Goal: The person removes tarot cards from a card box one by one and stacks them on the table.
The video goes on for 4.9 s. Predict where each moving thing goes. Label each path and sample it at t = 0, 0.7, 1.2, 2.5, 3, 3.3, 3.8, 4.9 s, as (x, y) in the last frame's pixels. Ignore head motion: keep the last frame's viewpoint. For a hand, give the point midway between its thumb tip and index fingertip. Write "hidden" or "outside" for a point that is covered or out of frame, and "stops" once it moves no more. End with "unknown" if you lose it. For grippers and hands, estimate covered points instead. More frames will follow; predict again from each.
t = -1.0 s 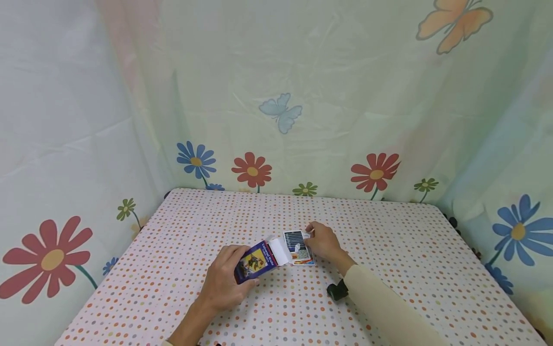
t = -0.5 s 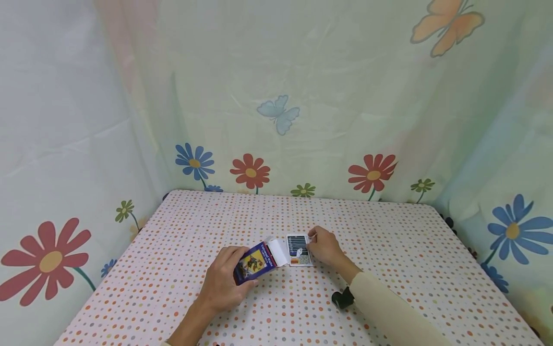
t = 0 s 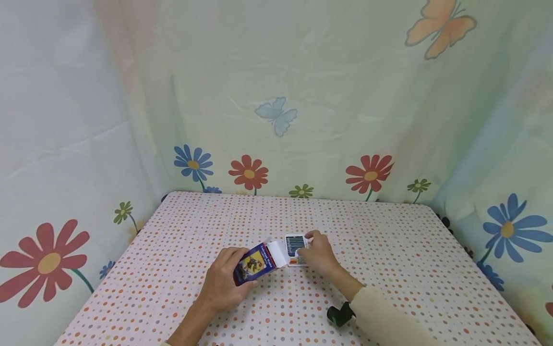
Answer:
tarot card with black sky and red figure: hidden hidden hidden (274, 252) (278, 249) (278, 248) (280, 246) (285, 245)
right hand: (314, 244) (297, 248) (284, 256) (293, 250) (302, 248) (302, 246) (307, 242) (311, 232)

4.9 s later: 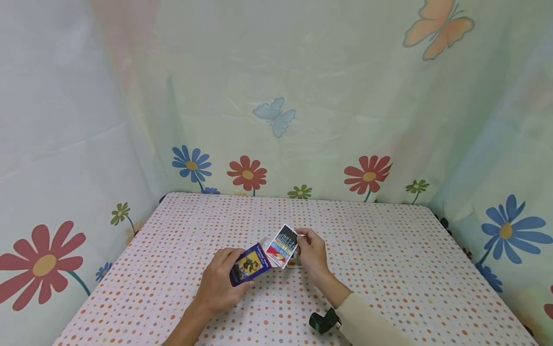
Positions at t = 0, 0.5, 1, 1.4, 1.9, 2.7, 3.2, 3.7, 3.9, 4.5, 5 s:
purple tarot card box: (251, 264) (251, 265) (250, 264) (250, 264) (250, 265) (252, 266) (249, 261) (241, 252) (241, 248) (244, 237) (243, 235)
tarot card with black sky and red figure: (283, 246) (291, 244) (294, 240) (298, 247) (298, 250) (295, 248) (294, 249) (293, 248) (292, 241) stops
left hand: (262, 267) (263, 267) (262, 267) (262, 267) (262, 268) (264, 268) (260, 264) (253, 256) (252, 250) (254, 240) (253, 239)
right hand: (310, 233) (313, 231) (316, 226) (317, 229) (314, 234) (314, 234) (314, 232) (308, 238) (307, 243) (301, 254) (301, 253)

